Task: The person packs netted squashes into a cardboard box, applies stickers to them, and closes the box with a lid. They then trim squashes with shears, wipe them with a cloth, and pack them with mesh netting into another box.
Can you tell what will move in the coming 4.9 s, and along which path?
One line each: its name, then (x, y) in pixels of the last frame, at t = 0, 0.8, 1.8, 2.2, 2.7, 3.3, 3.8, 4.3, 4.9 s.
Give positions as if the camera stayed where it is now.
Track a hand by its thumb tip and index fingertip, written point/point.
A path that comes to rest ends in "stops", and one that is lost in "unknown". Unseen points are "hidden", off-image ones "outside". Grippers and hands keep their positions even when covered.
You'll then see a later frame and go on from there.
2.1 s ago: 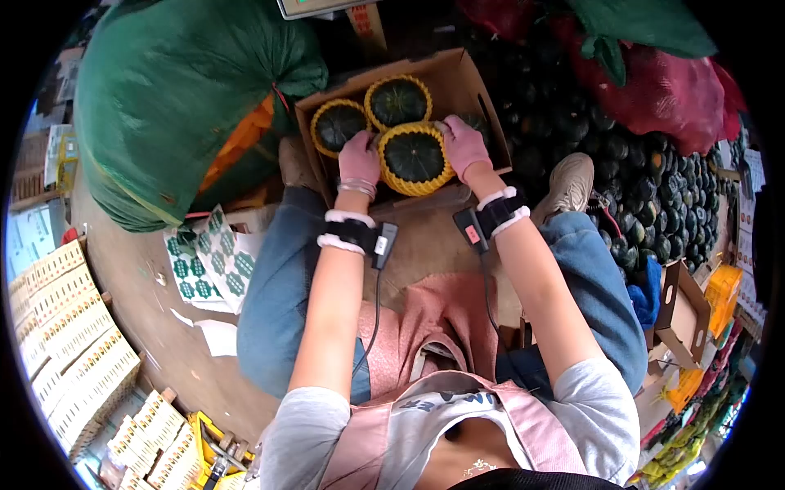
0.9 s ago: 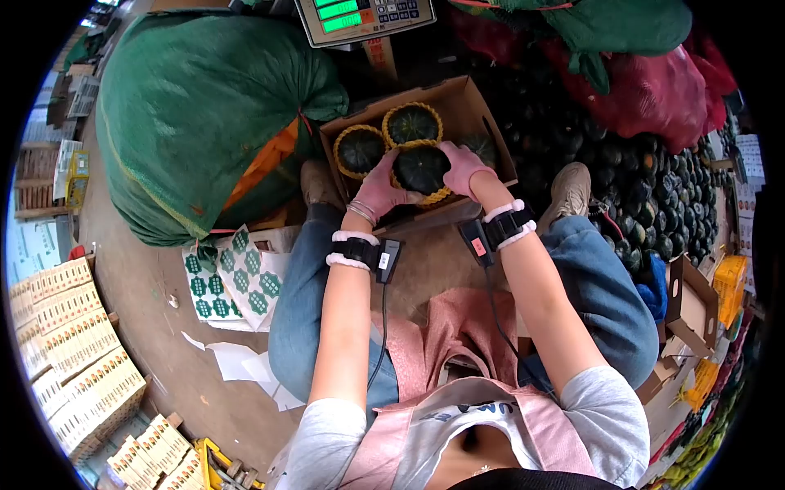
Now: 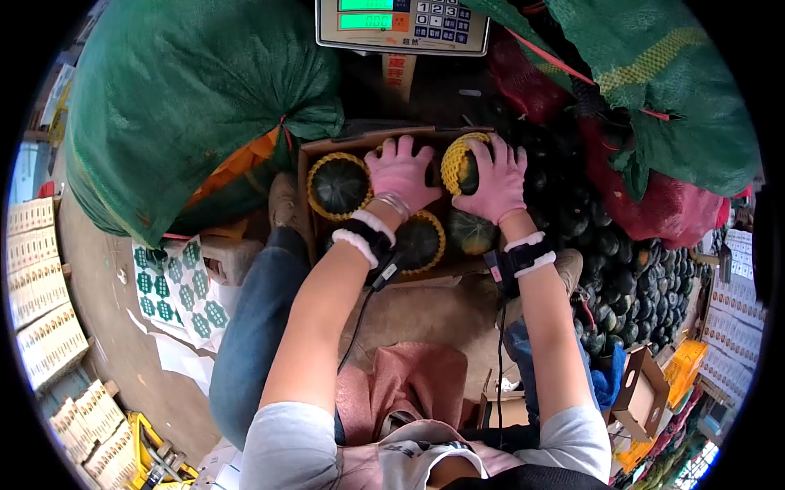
yellow foam net: (454, 163) (439, 181) (453, 196) stops
mottled green squash: (471, 232) (471, 232) (385, 289) (396, 313) (396, 313) (396, 313) (408, 251) (398, 267) (398, 267)
yellow foam net: hidden hidden (271, 340) (337, 467) (348, 466) (389, 468) (453, 377) (449, 393) (397, 488)
left hand: (435, 192)/(428, 149) (263, 171)/(256, 166) (275, 348)/(268, 337) (317, 484)/(334, 426) (329, 449)/(321, 441) (383, 453)/(372, 437) (415, 263)/(397, 216) (425, 376)/(434, 335) outside/(381, 468)
right hand: (460, 195)/(472, 139) (456, 197)/(464, 152) (334, 336)/(342, 298) (328, 459)/(340, 440) (360, 455)/(365, 454) (391, 455)/(382, 434) (455, 373)/(462, 351) (456, 392)/(456, 378) (430, 471)/(420, 462)

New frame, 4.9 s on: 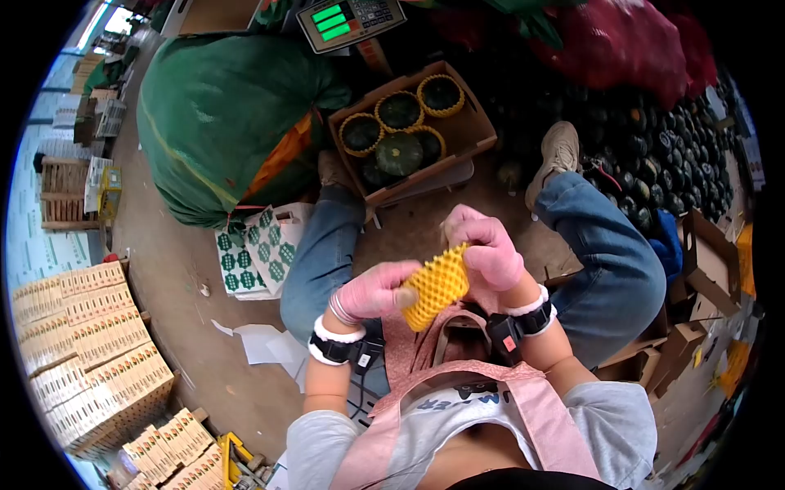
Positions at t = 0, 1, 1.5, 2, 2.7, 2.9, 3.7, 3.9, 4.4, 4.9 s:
mottled green squash: (399, 153) (399, 153) (429, 141) (431, 132) (457, 117) (460, 126) stops
yellow foam net: (437, 287) (413, 134) (436, 170) (436, 157) (450, 123) (453, 136) (456, 109) stops
dark green squash: (374, 173) (374, 173) (374, 173) (374, 173) (374, 173) (374, 173) (374, 173) (376, 168) (414, 142) (430, 139)
yellow foam net: hidden hidden hidden hidden hidden hidden hidden hidden (301, 139) (389, 217)
left hand: (422, 296)/(427, 291) (393, 140)/(392, 137) (403, 137)/(400, 136) (413, 134)/(409, 125) (450, 149)/(429, 123) (440, 155)/(424, 129) (350, 155)/(335, 147) (315, 143)/(302, 142) (295, 150)/(296, 150) (387, 222)/(386, 214)
right hand: (464, 265)/(452, 258) (429, 133)/(428, 122) (444, 117)/(448, 119) (455, 128)/(442, 119) (451, 133)/(446, 91) (452, 143)/(448, 102) (388, 170)/(371, 131) (380, 192)/(368, 159) (407, 163)/(409, 121) (401, 229)/(407, 206)

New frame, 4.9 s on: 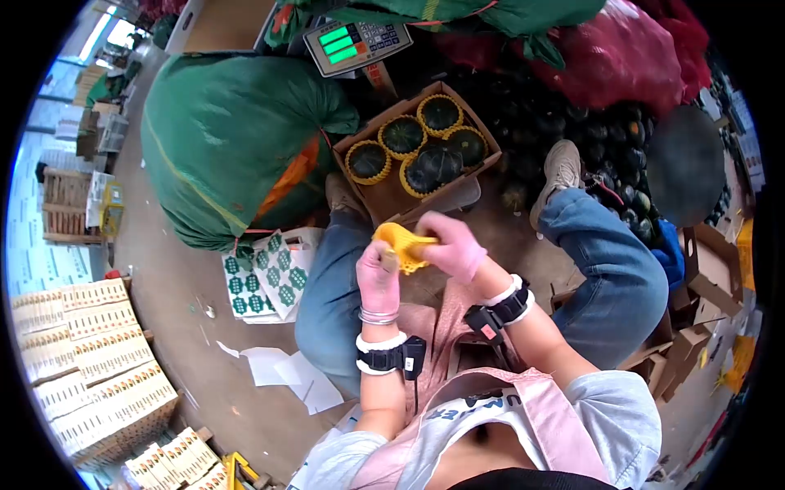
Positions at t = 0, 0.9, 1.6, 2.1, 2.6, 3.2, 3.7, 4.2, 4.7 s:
dark green squash: (437, 164) (437, 164) (437, 164) (437, 164) (437, 164) (418, 171) (414, 166) (376, 174) (377, 196)
yellow foam net: (402, 245) (472, 295) (463, 301) (457, 185) (418, 158) (417, 187) (415, 185) (354, 183) (365, 210)
left hand: (402, 251)/(400, 243) (451, 285)/(444, 277) (447, 313)/(445, 303) (433, 199)/(436, 201) (395, 173)/(395, 172) (382, 164)/(376, 163) (407, 166)/(395, 154) (373, 219)/(353, 220) (383, 222)/(366, 213)
right hand: (414, 257)/(419, 234) (447, 282)/(434, 254) (470, 288)/(460, 279) (481, 164)/(467, 166) (434, 163)/(436, 153) (435, 143)/(439, 139) (440, 158)/(425, 145) (383, 199)/(378, 146) (392, 212)/(374, 183)

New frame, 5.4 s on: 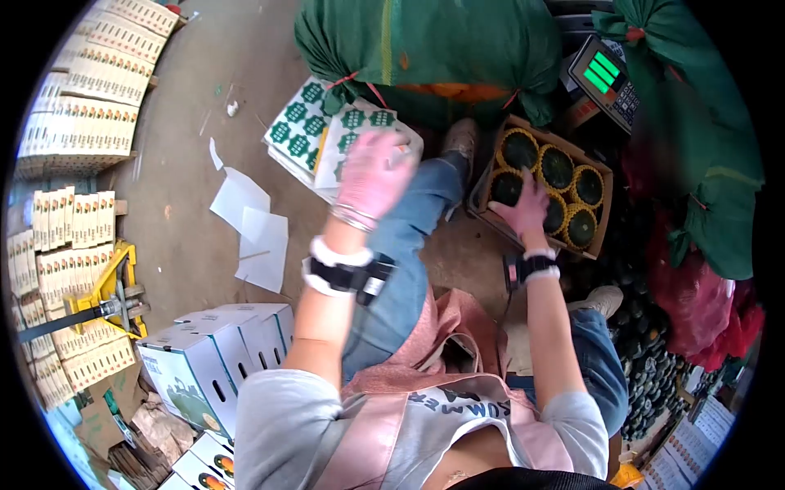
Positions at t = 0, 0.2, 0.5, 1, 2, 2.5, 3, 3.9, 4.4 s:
yellow foam net: (493, 184) (509, 205) stops
white sticker backing sheet: (358, 137) (365, 146) (361, 142) (475, 260) (503, 266) (501, 275) (501, 272) (488, 270) (498, 278)
green sticker: (353, 119) (356, 117) (364, 116) (527, 277) (579, 274) (547, 212) stops
green sticker: (348, 143) (352, 143) (356, 133) (491, 257) (506, 244) (512, 262) (514, 255) (516, 208) (507, 191)
green sticker: (349, 170) (350, 170) (345, 152) (444, 233) (472, 233) (480, 250) (482, 243) (467, 240) (477, 248)
green sticker: (381, 119) (384, 118) (385, 140) (488, 299) (522, 292) (523, 303) (516, 300) (517, 287) (524, 304)
green sticker: (381, 142) (382, 142) (380, 157) (453, 292) (487, 279) (497, 294) (494, 286) (489, 279) (494, 292)
green sticker: (379, 170) (380, 170) (370, 181) (413, 287) (458, 268) (469, 281) (470, 277) (460, 272) (465, 281)
left hand: (413, 160)/(401, 133) (341, 193)/(320, 158) (315, 144)/(319, 123) (443, 211)/(473, 223) (468, 246)/(472, 245) (479, 260)/(480, 255) (479, 257)/(481, 254) (467, 236)/(467, 242) (475, 243)/(468, 254)
right hand: (498, 205)/(525, 170) (510, 240)/(538, 229) (567, 274)/(591, 267) (549, 315)/(580, 275) (584, 276)/(583, 266) (555, 208)/(558, 204) (524, 267)/(529, 246) (524, 205)/(527, 191) (511, 190)/(514, 176)

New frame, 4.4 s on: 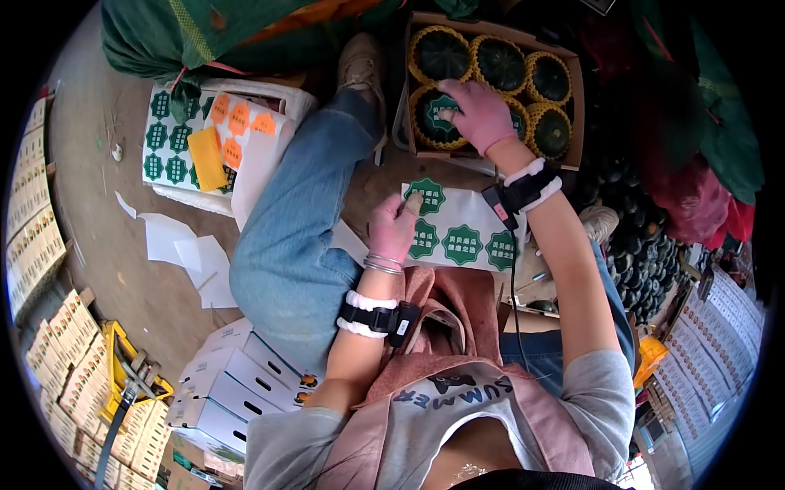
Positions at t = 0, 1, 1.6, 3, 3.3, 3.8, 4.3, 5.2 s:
white sticker backing sheet: (461, 227) (463, 218) (464, 216) (487, 228) (487, 200) (480, 196) (487, 205) (480, 224)
green sticker: (424, 196) (554, 134) stops
green sticker: (502, 249) (496, 229) (498, 219) (571, 174) (549, 79) stops
green sticker: (461, 244) (462, 231) (463, 227) (480, 194) (486, 194) (489, 190) (497, 193) (515, 77)
green sticker: (422, 239) (426, 240) (425, 240) (442, 197) (445, 193) (446, 189) (454, 192) (441, 195)
left hand: (419, 196)/(414, 211) (409, 188)/(414, 197) (399, 190)/(410, 198) (429, 178)/(437, 187) (443, 185)/(443, 183) (446, 190)/(443, 185) (455, 196)/(449, 186) (440, 186)/(440, 189)
right hand: (447, 111)/(445, 92) (562, 136)/(574, 113) (551, 138)/(568, 119) (585, 170)/(584, 164) (553, 73)/(565, 58) (544, 64)/(558, 56) (506, 191)/(501, 178) (516, 66)/(526, 48)

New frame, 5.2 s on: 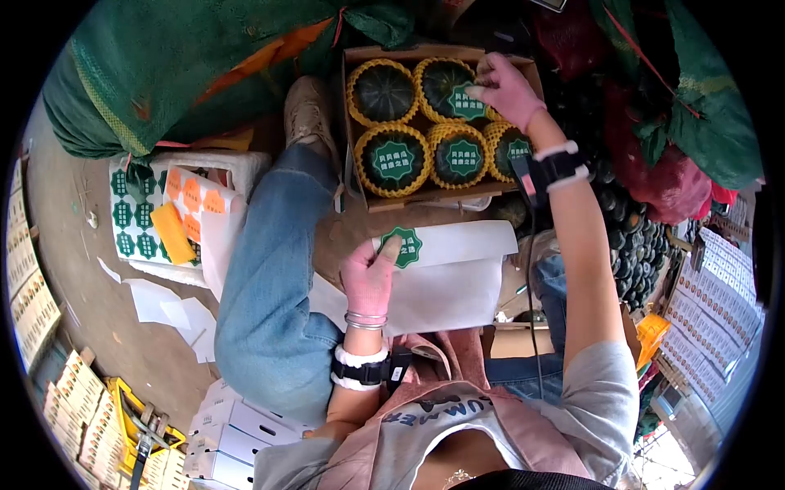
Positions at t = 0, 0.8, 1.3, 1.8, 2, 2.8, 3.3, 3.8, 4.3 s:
white sticker backing sheet: (444, 272) (431, 261) (417, 265) (401, 297) (121, 343) hidden hidden hidden hidden
green sticker: (467, 100) (454, 86) stops
green sticker: (401, 247) (400, 257) (382, 88) stops
left hand: (397, 239)/(400, 241) (374, 233)/(391, 237) (413, 257)/(398, 266) (378, 320)/(372, 299) (175, 387)/(142, 387) (371, 330)/(377, 296) (326, 353)/(349, 317) (268, 359)/(234, 316) (156, 273)/(126, 219)
right hand: (467, 89)/(476, 65) (413, 251)/(406, 231) (377, 86)/(396, 56) (411, 96)/(392, 68) (571, 125)/(545, 90) (536, 408)/(537, 409) (448, 433)/(437, 446) (568, 385)/(575, 389) (607, 411)/(632, 392)

